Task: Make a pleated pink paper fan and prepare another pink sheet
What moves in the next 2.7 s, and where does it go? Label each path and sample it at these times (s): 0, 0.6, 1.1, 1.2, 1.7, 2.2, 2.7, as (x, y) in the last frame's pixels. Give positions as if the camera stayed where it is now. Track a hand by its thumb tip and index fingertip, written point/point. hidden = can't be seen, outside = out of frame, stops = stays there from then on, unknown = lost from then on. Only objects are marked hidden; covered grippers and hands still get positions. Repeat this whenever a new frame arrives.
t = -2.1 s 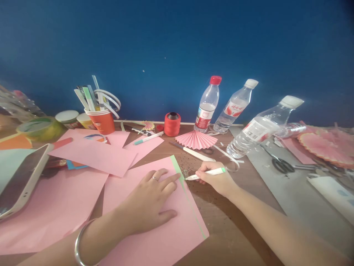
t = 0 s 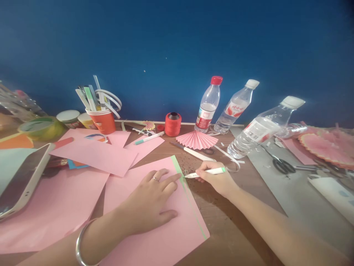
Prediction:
pink paper sheet with green edge: (153, 214) (151, 207) stops
left hand: (174, 212)/(174, 194) (173, 201)/(174, 190) stops
right hand: (196, 171)/(200, 178) (202, 165)/(203, 175) (197, 175)/(199, 177) (197, 172)/(199, 175) (197, 174)/(200, 177) (198, 174)/(201, 177) (200, 177)/(203, 179)

